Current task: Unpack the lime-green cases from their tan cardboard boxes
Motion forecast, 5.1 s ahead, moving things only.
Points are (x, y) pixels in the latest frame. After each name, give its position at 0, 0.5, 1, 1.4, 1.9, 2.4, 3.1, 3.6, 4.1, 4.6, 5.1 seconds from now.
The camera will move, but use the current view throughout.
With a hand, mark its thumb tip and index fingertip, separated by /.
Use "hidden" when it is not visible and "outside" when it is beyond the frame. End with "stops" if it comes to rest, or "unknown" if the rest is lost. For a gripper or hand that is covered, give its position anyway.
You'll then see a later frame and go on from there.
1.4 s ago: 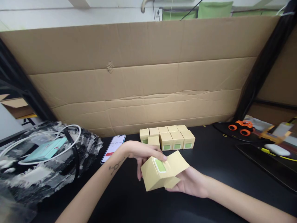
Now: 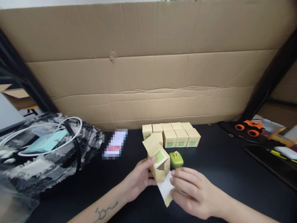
tan cardboard box: (159, 163) (160, 176) (209, 135) (214, 132) stops
tan cardboard box: (158, 138) (158, 138) (158, 138) (158, 138) (158, 138) (158, 153) (163, 172) (161, 167) (159, 165) (162, 169) (161, 166)
lime-green case: (176, 160) (176, 160) (176, 160) (176, 160) (153, 167) (138, 148) (140, 146) stops
left hand: (157, 156)/(163, 161) (156, 159)/(153, 154) (161, 167)/(163, 168) (161, 171)/(161, 163) (155, 178)/(156, 151) (137, 153)/(139, 138) (155, 179)/(162, 163) (154, 176)/(161, 162) (154, 176)/(157, 155) (154, 175)/(162, 161) (152, 174)/(161, 157)
right hand: (178, 191)/(171, 195) (182, 190)/(164, 180) (224, 135)/(211, 135) (201, 147)/(193, 136) (166, 159)/(154, 150) (163, 156)/(157, 145) (170, 179)/(162, 165) (171, 172)/(165, 167) (173, 174)/(164, 169) (175, 174)/(162, 166) (178, 174)/(170, 180)

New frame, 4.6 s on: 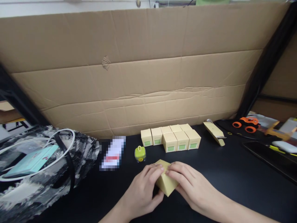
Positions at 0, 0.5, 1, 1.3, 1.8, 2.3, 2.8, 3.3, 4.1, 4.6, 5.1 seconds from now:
tan cardboard box: (166, 178) (164, 175) (163, 174) (162, 169) (162, 178) (160, 183) (119, 144) (144, 161) (159, 173) (178, 183) (214, 132)
lime-green case: hidden hidden (161, 170) (161, 165) (160, 160) (159, 155) (158, 150) hidden hidden (153, 151) (153, 151)
left hand: (158, 186)/(165, 170) (156, 184)/(163, 165) (158, 180)/(158, 177) (153, 178)/(155, 165) (153, 166)/(152, 157) (151, 164)/(150, 170) (110, 140)/(120, 136) (144, 161)/(149, 151) (158, 171)/(158, 171) (159, 173)/(162, 173) (166, 181)/(169, 190)
right hand: (180, 182)/(165, 175) (183, 183)/(176, 190) (177, 194)/(164, 187) (174, 176)/(168, 162) (172, 170)/(161, 181) (172, 170)/(159, 180) (157, 160)/(153, 148) (171, 167)/(162, 157) (185, 198)/(176, 205) (198, 182)/(179, 172) (216, 134)/(214, 131)

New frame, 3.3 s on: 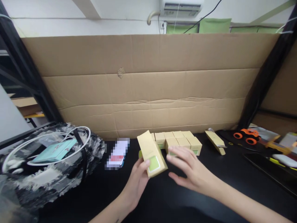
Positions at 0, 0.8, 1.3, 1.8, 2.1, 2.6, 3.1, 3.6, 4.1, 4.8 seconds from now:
tan cardboard box: (153, 156) (163, 169) (179, 179) (215, 141) (213, 143) (231, 142) stops
tan cardboard box: (172, 144) (172, 144) (172, 144) (172, 144) (172, 144) (172, 144) (172, 179) (169, 182) (169, 188) (166, 198)
left hand: (150, 159)/(154, 152) (162, 170)/(161, 171) (162, 172)/(164, 174) (169, 180)/(170, 191) (172, 184)/(171, 192) (176, 194)/(172, 197) (170, 201)/(162, 168) (169, 196)/(162, 166) (171, 203)/(159, 179) (166, 182)/(160, 188)
right hand: (173, 169)/(166, 157) (185, 196)/(177, 202) (197, 181)/(181, 172) (217, 143)/(215, 139) (211, 147)/(210, 144) (182, 142)/(180, 134) (183, 187)/(169, 167) (179, 190)/(173, 183) (178, 200)/(167, 189) (171, 183)/(167, 214)

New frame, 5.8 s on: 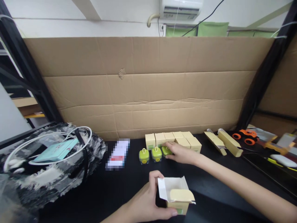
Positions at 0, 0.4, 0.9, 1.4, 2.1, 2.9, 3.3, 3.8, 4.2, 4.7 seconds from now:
tan cardboard box: (177, 196) (160, 170) (164, 176) (161, 175) (165, 181) (231, 119) (219, 134) (216, 134) stops
tan cardboard box: (195, 145) (195, 145) (195, 145) (195, 145) (195, 145) (195, 145) (195, 145) (197, 148) (181, 184) (173, 181)
left hand: (172, 217)/(162, 181) (160, 169)/(164, 167) (162, 169)/(170, 178) (159, 169)/(166, 176) (164, 174)/(157, 168) unknown
right hand: (163, 155)/(161, 148) (179, 164)/(169, 155) (176, 194)/(170, 181) (175, 192)/(168, 186) (174, 202)/(161, 202) (228, 125)/(229, 122) (225, 138)/(218, 133) (199, 152)/(195, 145) (191, 196)/(174, 175) (177, 192)/(168, 177)

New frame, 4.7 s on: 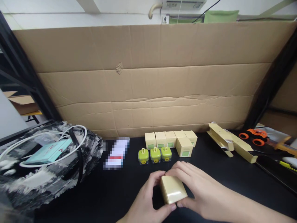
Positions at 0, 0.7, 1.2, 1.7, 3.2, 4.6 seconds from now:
tan cardboard box: (173, 189) (170, 191) (164, 196) (163, 194) (165, 178) (163, 177)
lime-green case: hidden (169, 187) hidden hidden (143, 167) (143, 167)
left hand: (174, 204)/(166, 174) (168, 208)/(157, 181) (161, 180)/(156, 177) (160, 175)/(157, 184) (163, 178)/(171, 180) (164, 179)/(169, 182)
right hand: (178, 198)/(168, 181) (174, 196)/(182, 192) (168, 178)/(159, 202) (168, 173)/(160, 200) (184, 211)/(174, 210) (189, 219)/(193, 222)

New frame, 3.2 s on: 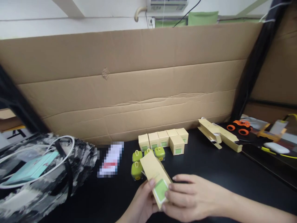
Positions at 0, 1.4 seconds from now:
right hand: (176, 208)/(166, 209) (182, 216)/(187, 218)

